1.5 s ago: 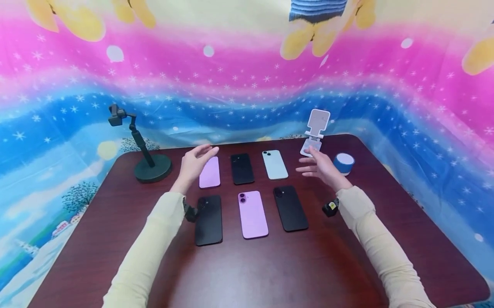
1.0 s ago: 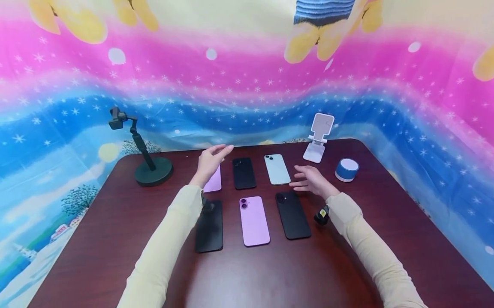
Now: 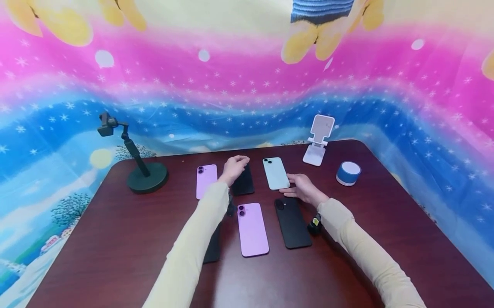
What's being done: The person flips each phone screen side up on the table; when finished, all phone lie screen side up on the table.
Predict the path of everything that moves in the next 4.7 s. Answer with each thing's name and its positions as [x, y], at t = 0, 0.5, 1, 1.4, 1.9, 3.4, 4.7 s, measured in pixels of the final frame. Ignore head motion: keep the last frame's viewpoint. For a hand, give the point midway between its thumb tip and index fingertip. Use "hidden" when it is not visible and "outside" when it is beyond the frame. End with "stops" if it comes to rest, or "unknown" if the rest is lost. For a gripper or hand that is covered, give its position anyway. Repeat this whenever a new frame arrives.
left hand: [245, 158] [253, 161] [259, 158] [257, 157] [259, 159] [253, 162] [264, 155]
right hand: [283, 175] [284, 177] [284, 177] [283, 177] [283, 178] [274, 182] [273, 181]

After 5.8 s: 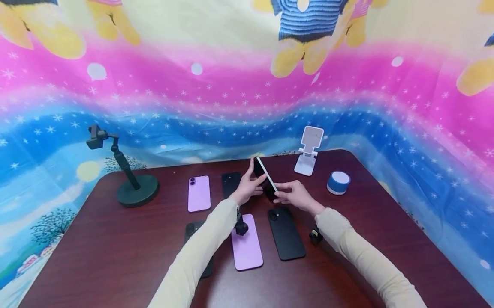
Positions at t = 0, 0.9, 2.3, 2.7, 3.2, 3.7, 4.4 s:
left hand: [254, 166] [248, 169] [253, 181] [256, 180] stops

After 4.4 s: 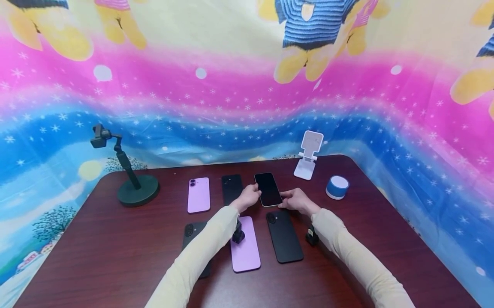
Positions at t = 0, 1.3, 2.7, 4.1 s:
left hand: [256, 186] [222, 177] stops
right hand: [276, 199] [248, 202] [240, 203] [235, 200]

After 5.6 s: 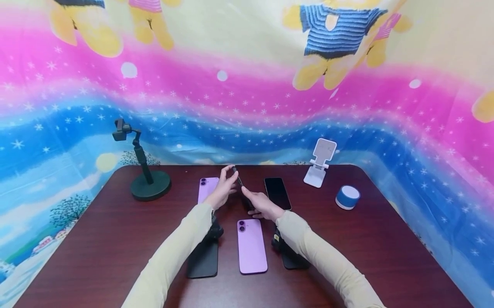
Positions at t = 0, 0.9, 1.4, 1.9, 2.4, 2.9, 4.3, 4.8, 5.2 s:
left hand: [232, 169] [231, 174] [231, 179] [232, 181] [232, 187] [231, 191] [234, 194] [233, 197] [232, 197]
right hand: [240, 190] [240, 189] [246, 183] [250, 180] [250, 188] [249, 193] [248, 201] stops

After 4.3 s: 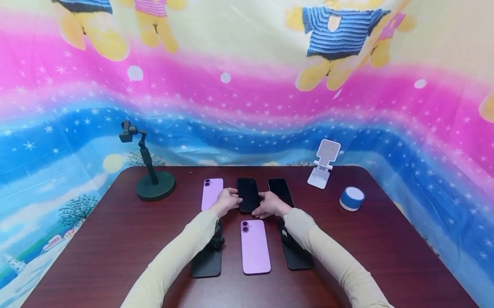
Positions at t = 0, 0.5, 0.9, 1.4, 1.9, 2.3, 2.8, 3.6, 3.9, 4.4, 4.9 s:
left hand: [238, 195] [236, 198] [236, 198] [235, 199] [235, 198] [234, 198] [214, 184] [199, 180] stops
right hand: [251, 202] [252, 203] [251, 203] [251, 204] [251, 203] [251, 204] [243, 197] [219, 208] stops

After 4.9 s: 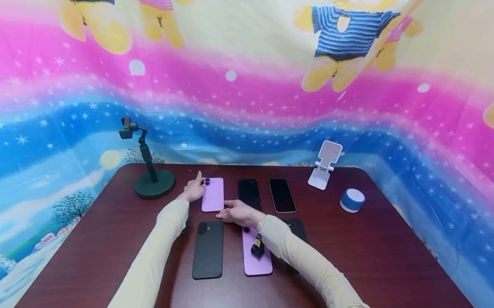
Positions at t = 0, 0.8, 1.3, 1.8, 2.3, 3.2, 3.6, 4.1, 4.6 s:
left hand: [199, 177] [199, 179] [199, 183] [203, 180] [204, 176] [203, 175] [201, 175] [203, 167] [206, 168]
right hand: [219, 209] [219, 210] [215, 211] [212, 205] [209, 204] [208, 206] [210, 203] [209, 199] [210, 191]

